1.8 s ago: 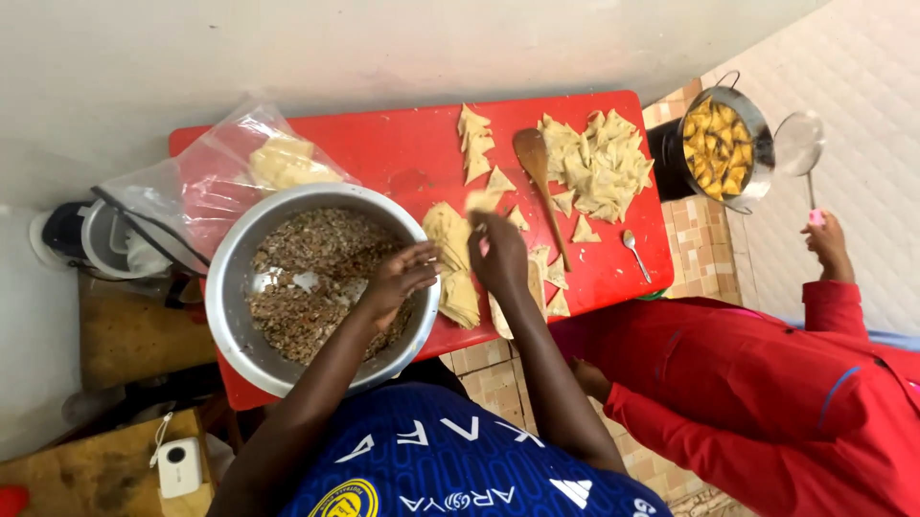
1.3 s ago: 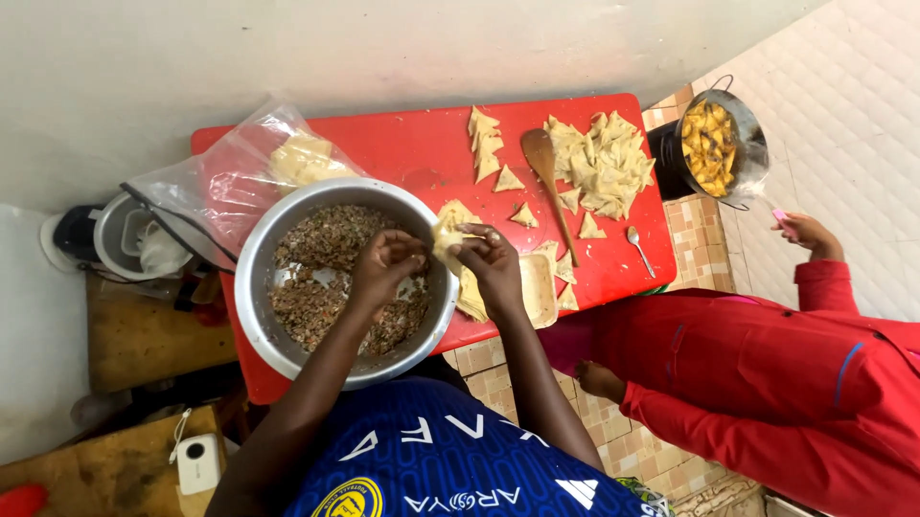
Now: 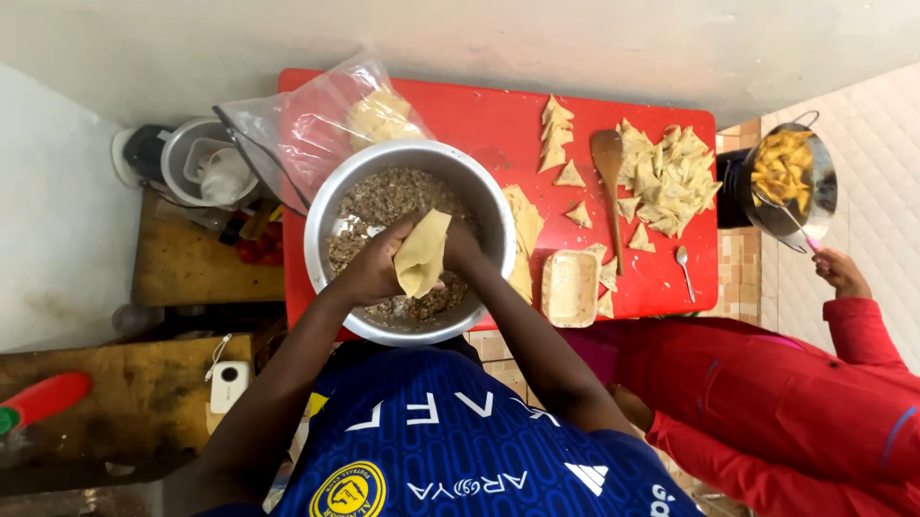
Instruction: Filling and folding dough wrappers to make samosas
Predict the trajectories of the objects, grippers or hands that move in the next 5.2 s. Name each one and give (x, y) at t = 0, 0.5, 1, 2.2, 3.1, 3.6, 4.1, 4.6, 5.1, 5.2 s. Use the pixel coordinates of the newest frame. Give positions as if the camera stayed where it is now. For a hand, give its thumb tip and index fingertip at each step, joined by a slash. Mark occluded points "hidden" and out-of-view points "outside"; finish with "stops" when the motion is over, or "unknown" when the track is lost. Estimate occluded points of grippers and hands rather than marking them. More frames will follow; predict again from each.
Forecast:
pale dough samosa wrapper: (421, 254) (365, 235) (379, 232) (391, 274) (369, 256) (370, 239) (395, 249) (404, 258) (420, 211) (424, 210)
metal filling spoon: hidden (424, 244) (420, 262) (429, 294) (416, 281) (432, 261) (441, 209) (412, 291) stops
left hand: (438, 289)/(441, 228) (400, 298)/(408, 245) (404, 272)/(405, 226) (409, 312)/(422, 262) (372, 300)/(379, 215) (381, 283)/(381, 214) (408, 298)/(417, 217) (403, 297)/(409, 218) (443, 254)/(434, 224) (447, 254)/(437, 223)
right hand: (421, 217)/(419, 208) (438, 266)/(429, 267) (436, 288)/(421, 277) (428, 262)/(429, 244) (424, 304)/(426, 296) (459, 275)/(456, 274) (448, 231)/(454, 237) (444, 227)/(436, 200) (459, 267)/(452, 237) (457, 265)/(448, 225)

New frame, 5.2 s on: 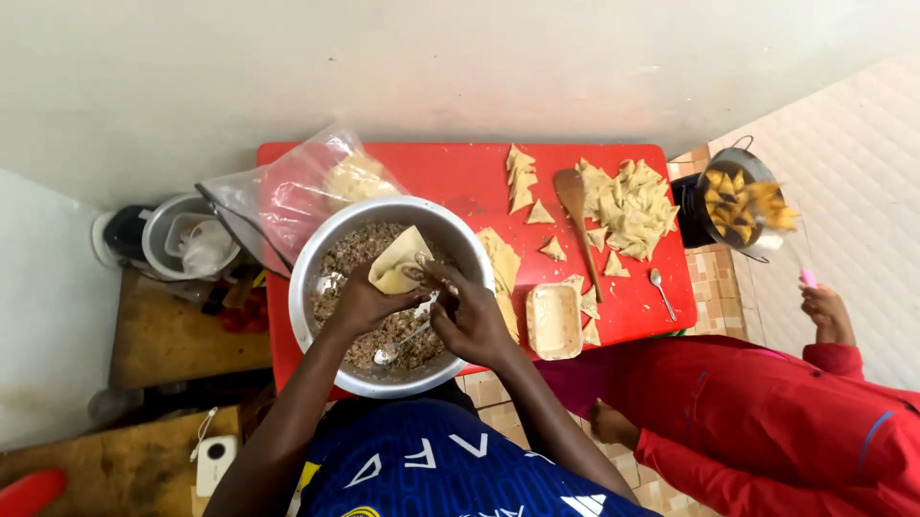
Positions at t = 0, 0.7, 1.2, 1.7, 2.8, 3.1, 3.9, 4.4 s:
pale dough samosa wrapper: (401, 263) (408, 272) (432, 280) (471, 280) (503, 307) (498, 299) (520, 254) (519, 195)
left hand: (428, 301)/(415, 273) (423, 294)/(427, 281) (456, 291)/(470, 281) (480, 275)/(481, 267) (514, 318)/(518, 283) (505, 303)/(504, 277) (535, 269)/(528, 258) (522, 199)/(515, 185)
right hand: (437, 311)/(424, 274) (431, 287)/(423, 274) (463, 302)/(464, 285) (565, 314)/(572, 303) (574, 311)/(589, 304) (494, 323)/(520, 278) (553, 310)/(574, 284) (552, 302)/(554, 289)

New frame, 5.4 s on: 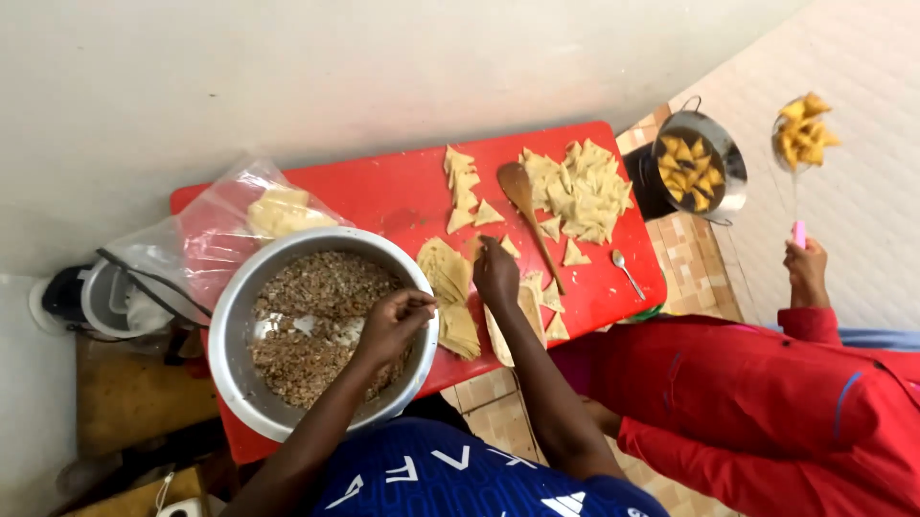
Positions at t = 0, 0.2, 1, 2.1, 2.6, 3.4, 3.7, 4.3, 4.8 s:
pale dough samosa wrapper: (477, 246) (436, 258) (384, 299) (261, 338) (245, 339) (298, 331) (299, 342) (316, 352) (313, 328)
metal filling spoon: (368, 361) (368, 361) (368, 361) (352, 382) (353, 365) (355, 324) (361, 301) (372, 372) (372, 372)
left hand: (436, 310)/(435, 300) (433, 296)/(426, 269) (367, 319)/(350, 294) (296, 369)/(264, 306) (280, 363)/(243, 305) (323, 362)/(292, 301) (317, 363)/(304, 314) (331, 378)/(321, 325) (354, 355)/(342, 334)
right hand: (482, 256)/(479, 237) (454, 264)/(452, 256) (402, 287)/(405, 276) (374, 365)/(374, 360) (378, 369)/(378, 352) (360, 346)/(361, 335) (357, 314)/(365, 309) (315, 325)/(325, 298) (353, 369)/(321, 326)

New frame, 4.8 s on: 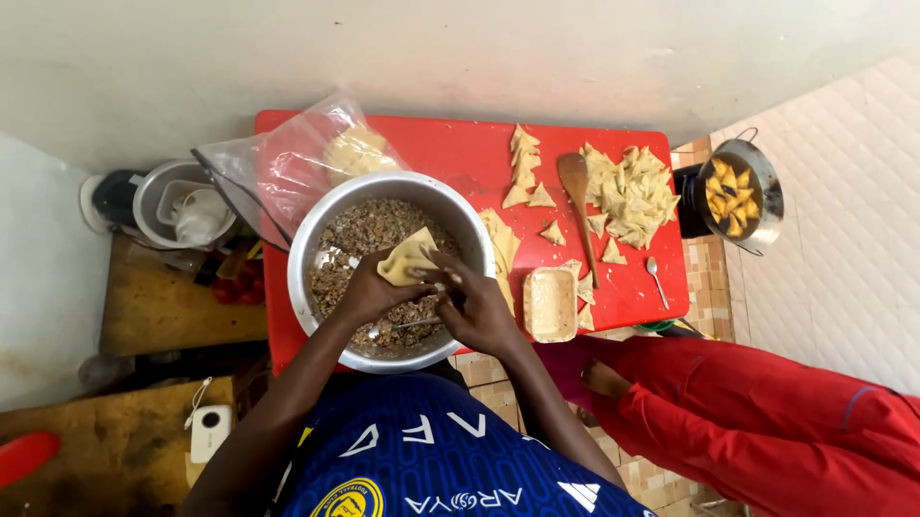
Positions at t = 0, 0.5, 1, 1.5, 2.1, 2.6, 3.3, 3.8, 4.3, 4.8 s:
pale dough samosa wrapper: (408, 258) (415, 273) (460, 280) (489, 271) (492, 261) (508, 283) (497, 267) (509, 152) (500, 172) (500, 172)
left hand: (434, 293)/(423, 272) (435, 286)/(436, 284) (457, 247)/(478, 235) (489, 268)/(487, 259) (492, 267)/(495, 249) (507, 302)/(512, 267) (516, 292)/(518, 267) (514, 156)/(506, 153) (522, 182)/(515, 169) (498, 251)/(498, 243)
right hand: (444, 301)/(427, 255) (433, 274)/(446, 247) (461, 288)/(468, 266) (551, 335)/(556, 321) (523, 324)/(544, 322) (527, 307)/(544, 291) (497, 289)/(522, 264) (568, 299)/(577, 288) (501, 258)/(506, 238) (523, 241)/(526, 225)

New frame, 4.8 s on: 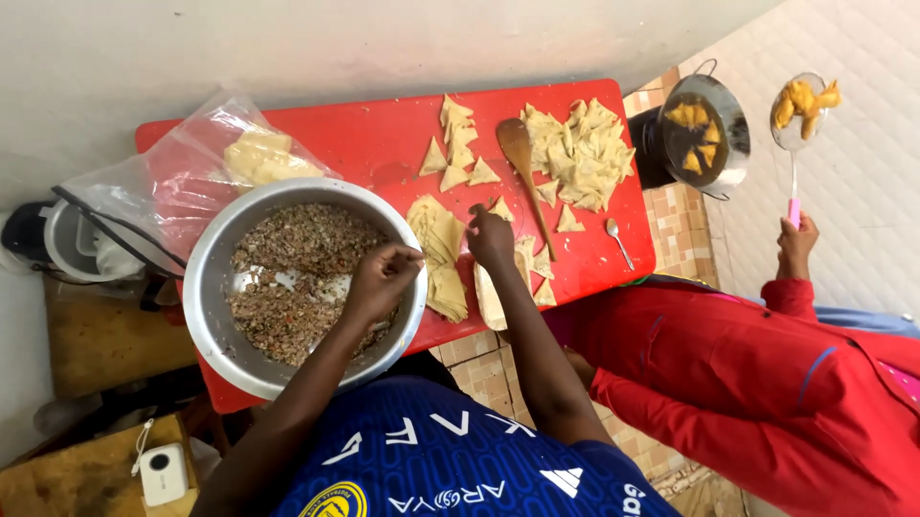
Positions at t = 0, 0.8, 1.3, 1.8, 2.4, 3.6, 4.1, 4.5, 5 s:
pale dough samosa wrapper: hidden hidden (493, 160) (408, 242) (358, 293) (244, 322) (294, 306) (301, 336) (290, 302)
metal filling spoon: (357, 340) (357, 340) (357, 340) (357, 340) (357, 340) (329, 358) (316, 295) hidden hidden
left hand: (421, 263)/(422, 253) (478, 343)/(474, 323) (500, 272)/(486, 234) (409, 267)/(394, 231) (359, 315)/(361, 253) (264, 357)/(233, 286) (308, 346)/(286, 270) (313, 370)/(284, 265) (329, 331)/(320, 305)
right hand: (469, 231)/(469, 214) (458, 247)/(453, 231) (501, 187)/(500, 176) (430, 239)/(440, 211) (370, 264)/(375, 236) (360, 345)/(357, 339) (354, 306)/(352, 299) (316, 319)/(331, 293) (337, 346)/(301, 312)

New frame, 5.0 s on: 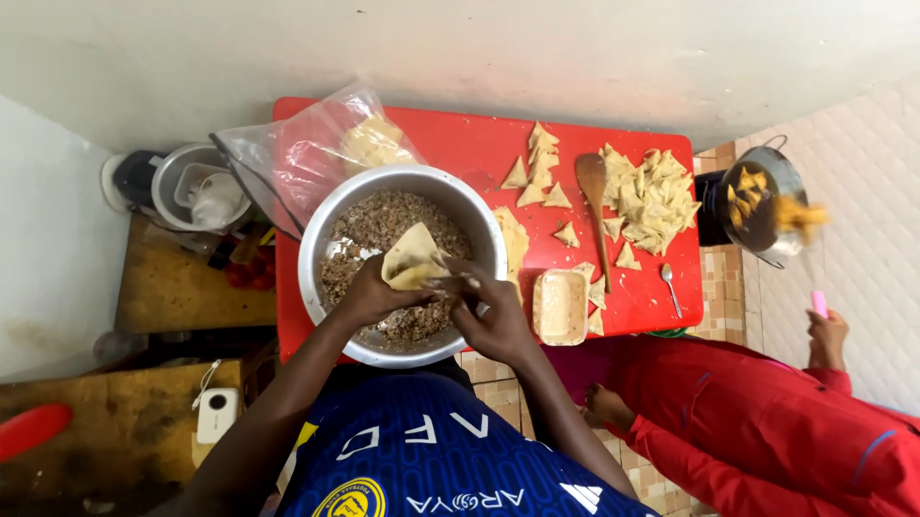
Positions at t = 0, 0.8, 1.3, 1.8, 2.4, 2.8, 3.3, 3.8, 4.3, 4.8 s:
pale dough samosa wrapper: (414, 260) (436, 281) (477, 265) (501, 258) (512, 281) (515, 269) (538, 283) (553, 218) (526, 171) (529, 172)
left hand: (433, 296)/(426, 272) (460, 308)/(471, 282) (486, 257)/(481, 255) (515, 265)/(510, 245) (516, 293)/(521, 261) (518, 276)/(517, 256) (525, 282)/(524, 242) (563, 221)/(552, 214) (542, 179)/(534, 164) (509, 259)/(509, 242)
right hand: (456, 303)/(440, 264) (455, 291)/(471, 295) (548, 275)/(552, 275) (536, 336)/(547, 320) (575, 305)/(595, 305) (500, 300)/(527, 271) (537, 299)/(563, 286) (582, 320)/(600, 300) (508, 270)/(519, 246) (564, 224)/(564, 212)

